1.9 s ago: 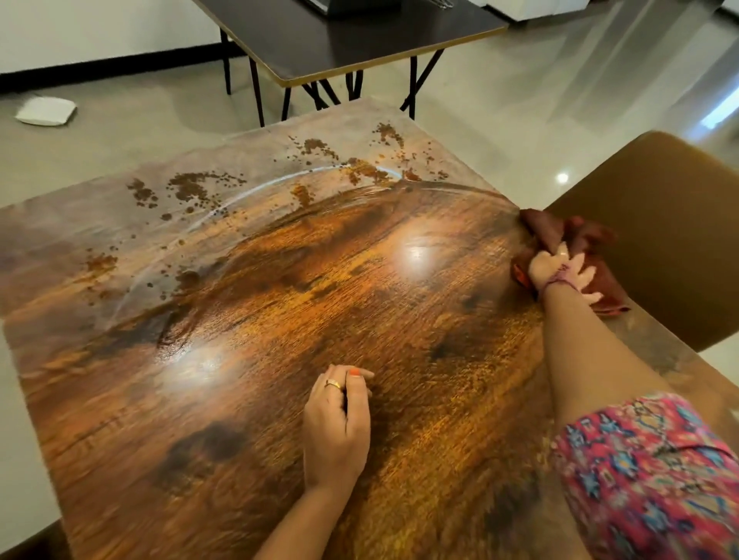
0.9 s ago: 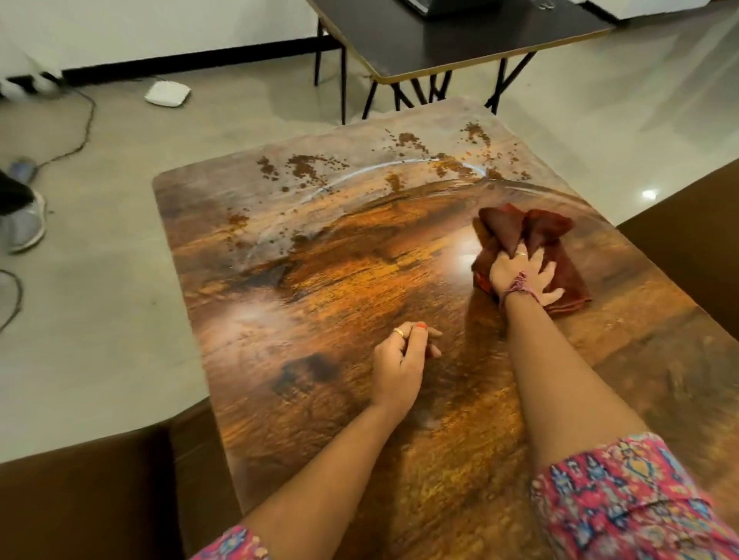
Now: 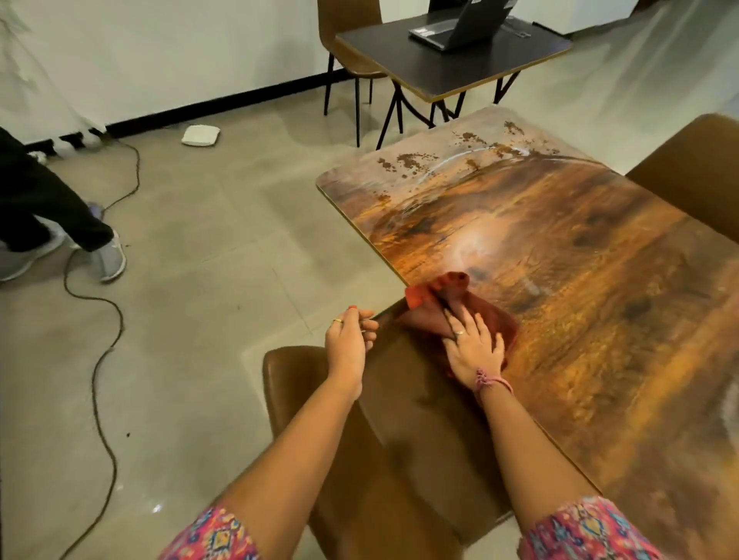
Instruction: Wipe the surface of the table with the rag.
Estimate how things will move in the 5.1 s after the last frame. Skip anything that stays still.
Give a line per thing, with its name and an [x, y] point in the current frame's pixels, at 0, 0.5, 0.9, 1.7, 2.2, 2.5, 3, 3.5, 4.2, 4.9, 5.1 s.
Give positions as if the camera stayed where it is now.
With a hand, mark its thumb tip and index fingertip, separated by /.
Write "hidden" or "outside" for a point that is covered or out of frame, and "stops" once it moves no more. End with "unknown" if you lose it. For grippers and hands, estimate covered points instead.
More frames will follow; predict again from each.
dark red rag: [460, 318] [460, 311] [405, 254] [354, 190] [361, 166] [351, 168] [451, 180] [364, 174] [360, 175] [463, 126] [423, 153]
left hand: [355, 309]/[373, 313] [315, 298]/[331, 300] [311, 238]/[323, 240] [295, 187]/[301, 186] [296, 163]/[304, 163] [301, 151]/[307, 151] [315, 152]/[321, 152] [336, 143]/[341, 142] [343, 137]/[349, 137] [385, 144]/[390, 154] [387, 150]/[391, 161]
right hand: [445, 339]/[448, 314] [443, 328]/[451, 306] [386, 264]/[398, 249] [344, 196]/[355, 185] [343, 169]/[361, 162] [339, 175]/[351, 165] [435, 174]/[456, 176] [354, 181]/[362, 170] [345, 180]/[351, 174] [448, 129]/[459, 125] [407, 160]/[417, 155]

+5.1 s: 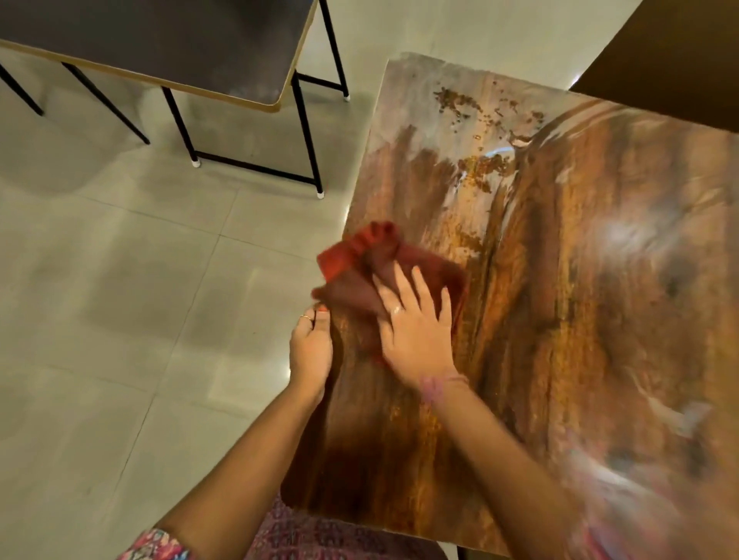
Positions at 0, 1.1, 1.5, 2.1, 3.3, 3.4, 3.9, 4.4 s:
dark red rag: [390, 283] [423, 264] [600, 119] [538, 89] [476, 79] [423, 75] [367, 183] [406, 59]
left hand: [321, 307]/[332, 306] [343, 221]/[360, 225] [336, 222]/[345, 228] [335, 221]/[338, 228] [338, 218]/[337, 225] [339, 217]/[338, 224] [328, 223]/[338, 233] [329, 224]/[345, 231]
right hand: [382, 321]/[379, 287] [420, 290]/[408, 257] [578, 120]/[590, 98] [514, 86]/[526, 65] [453, 85]/[466, 64] [404, 88]/[408, 64] [361, 209]/[350, 180] [393, 60]/[397, 40]

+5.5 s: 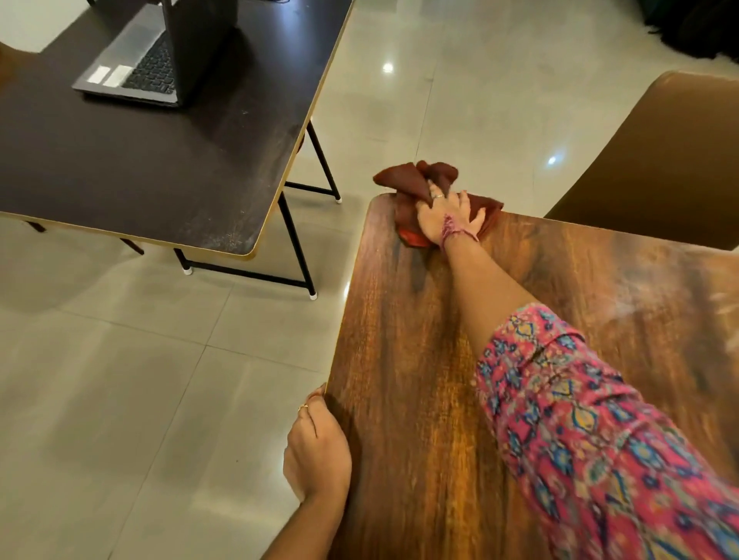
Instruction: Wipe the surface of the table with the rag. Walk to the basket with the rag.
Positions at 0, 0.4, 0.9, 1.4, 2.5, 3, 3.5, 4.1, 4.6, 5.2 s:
dark red rag: [436, 204] [428, 343] outside outside outside [514, 507] [378, 400] outside outside outside
left hand: [303, 401]/[323, 407] [305, 398]/[314, 404] [305, 536]/[314, 511] outside outside outside outside outside outside outside
right hand: [420, 204]/[429, 186] [415, 378]/[417, 341] outside outside outside [475, 521]/[500, 466] [343, 431]/[351, 381] outside outside outside

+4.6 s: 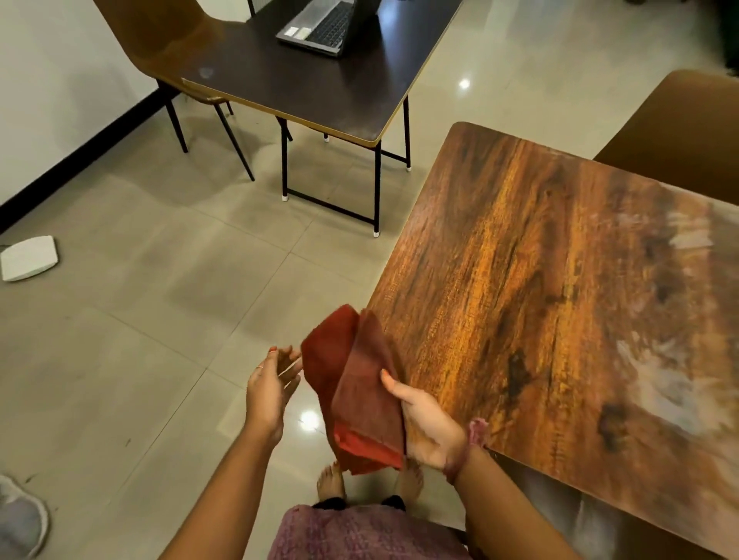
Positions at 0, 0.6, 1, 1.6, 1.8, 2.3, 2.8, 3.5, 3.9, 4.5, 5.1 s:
dark red rag: [356, 390] [368, 400] [402, 385] [428, 389] [422, 437] outside outside outside outside hidden hidden
left hand: [274, 350]/[293, 351] [343, 391]/[348, 377] [409, 393]/[409, 353] [407, 367]/[433, 354] [426, 427]/[451, 421] outside outside outside outside unknown
right hand: [378, 377]/[358, 389] [431, 355]/[388, 361] [450, 358]/[426, 364] [479, 433]/[470, 424] [495, 495]/[459, 458] outside outside unknown

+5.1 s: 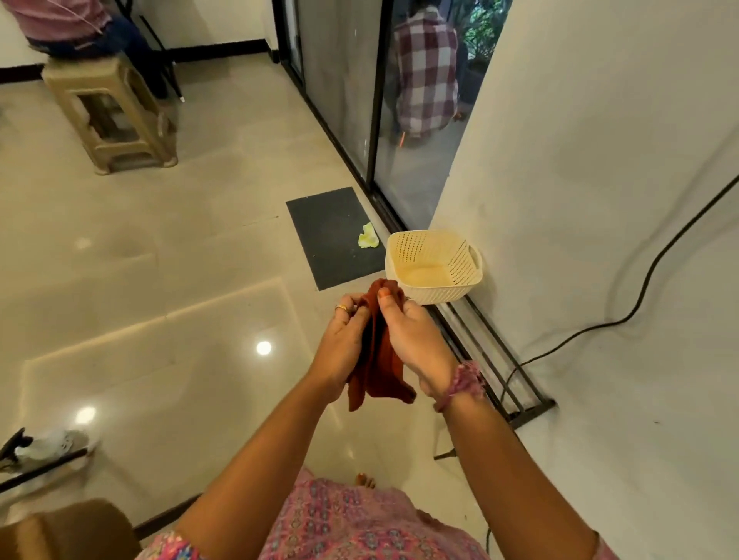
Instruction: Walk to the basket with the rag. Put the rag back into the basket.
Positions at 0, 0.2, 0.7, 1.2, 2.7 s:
dark red rag: [379, 346] [377, 308] [318, 217] [313, 216] [427, 259]
left hand: [367, 298]/[379, 297] [372, 272]/[384, 273] [336, 201]/[333, 192] [323, 176]/[327, 169] [414, 273]/[417, 274]
right hand: [380, 284]/[368, 297] [388, 247]/[367, 268] [362, 218]/[363, 199] [352, 235]/[353, 220] [448, 278]/[451, 279]

